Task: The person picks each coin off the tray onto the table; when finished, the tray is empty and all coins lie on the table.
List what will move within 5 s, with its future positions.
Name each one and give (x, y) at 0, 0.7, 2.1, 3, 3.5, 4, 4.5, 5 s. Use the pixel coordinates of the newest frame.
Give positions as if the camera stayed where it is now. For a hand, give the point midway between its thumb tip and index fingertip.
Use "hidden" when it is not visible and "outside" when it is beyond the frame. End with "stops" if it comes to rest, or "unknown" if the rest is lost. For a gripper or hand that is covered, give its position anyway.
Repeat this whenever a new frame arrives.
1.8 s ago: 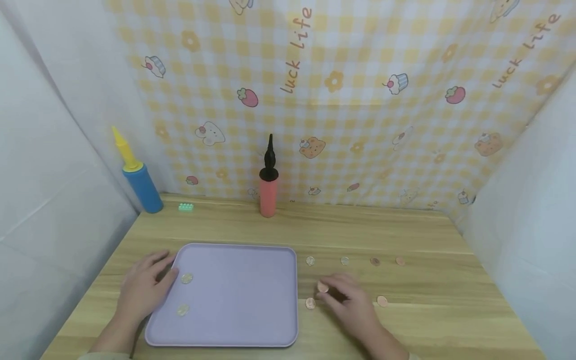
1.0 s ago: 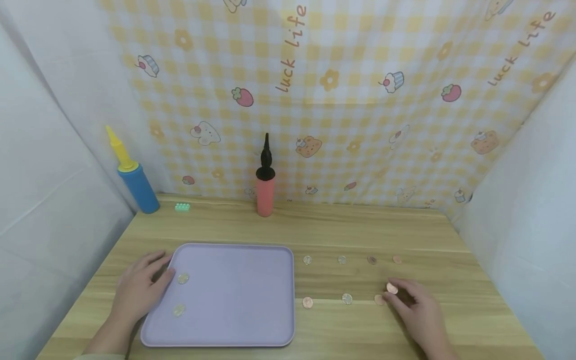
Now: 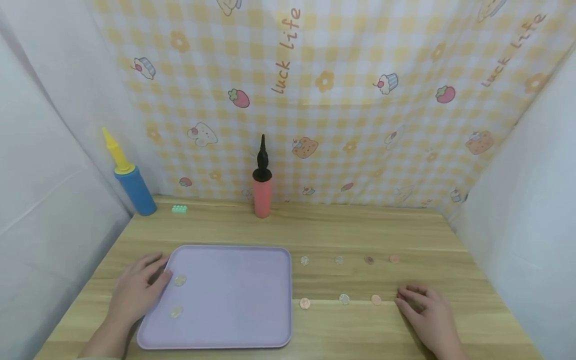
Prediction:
right hand: (397, 300) (397, 299) (267, 304) (221, 307) (181, 316) (166, 316) (165, 317) (162, 321)

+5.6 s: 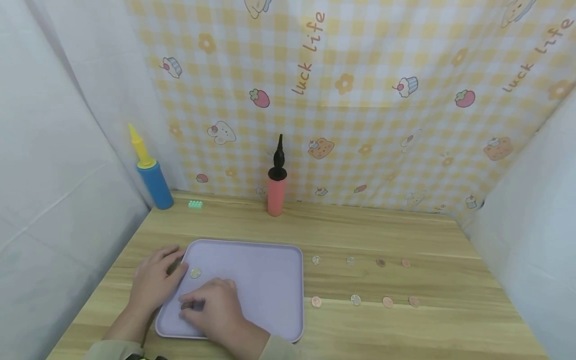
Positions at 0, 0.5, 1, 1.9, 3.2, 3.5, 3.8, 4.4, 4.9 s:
silver coin: (189, 305) hidden hidden (187, 303) hidden (188, 306) (188, 301) (193, 301) (218, 308)
right hand: (172, 310) (173, 320) (171, 319) (175, 307) (176, 305) (176, 310) (175, 305) (182, 305) (206, 314)

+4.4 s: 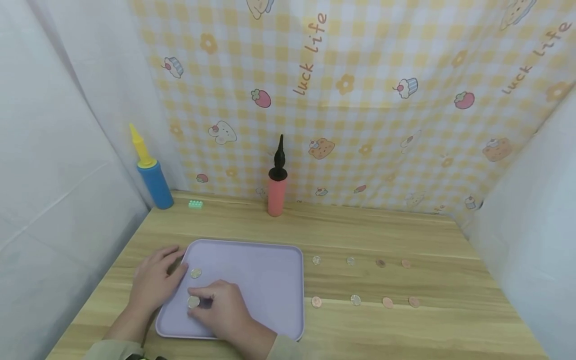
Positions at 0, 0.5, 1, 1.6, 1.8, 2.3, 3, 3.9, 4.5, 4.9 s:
silver coin: (193, 301) (218, 307) (255, 300) (294, 287) (313, 278) (376, 262) (427, 264) hidden hidden hidden
right hand: (182, 304) (207, 313) (244, 307) (286, 289) (305, 282) (371, 265) (422, 265) (432, 267) (432, 263) (415, 259)

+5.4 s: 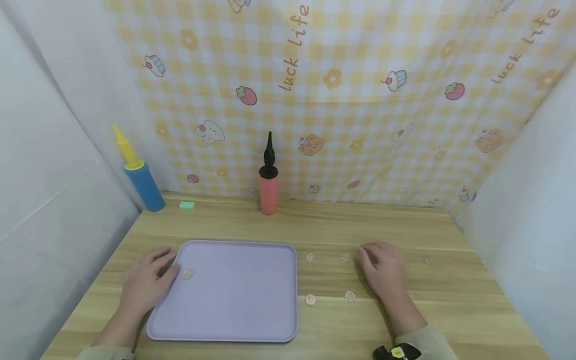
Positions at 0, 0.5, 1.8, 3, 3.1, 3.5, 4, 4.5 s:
silver coin: (188, 274) (188, 274) (188, 274) (188, 274) (183, 282) (184, 285) (180, 286) (177, 290)
right hand: (359, 251) (315, 254) (217, 285) (177, 281) (174, 282) (174, 287) (170, 289) (167, 292)

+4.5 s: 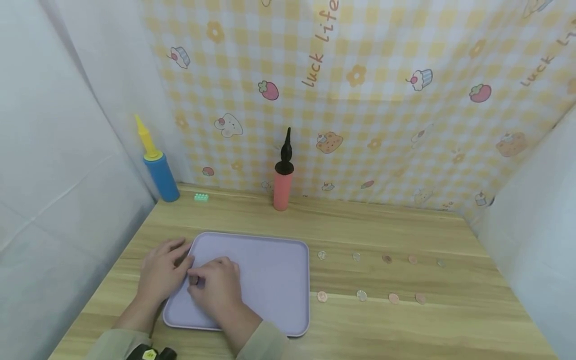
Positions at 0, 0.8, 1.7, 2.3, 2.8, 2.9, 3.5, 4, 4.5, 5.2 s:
silver coin: (193, 279) hidden (195, 276) (193, 284) (232, 290) (242, 290) (293, 281) (350, 276) (406, 282) (441, 295)
right hand: (183, 280) (181, 283) (184, 277) (184, 287) (223, 295) (233, 295) (285, 285) (342, 278) (401, 285) (437, 300)

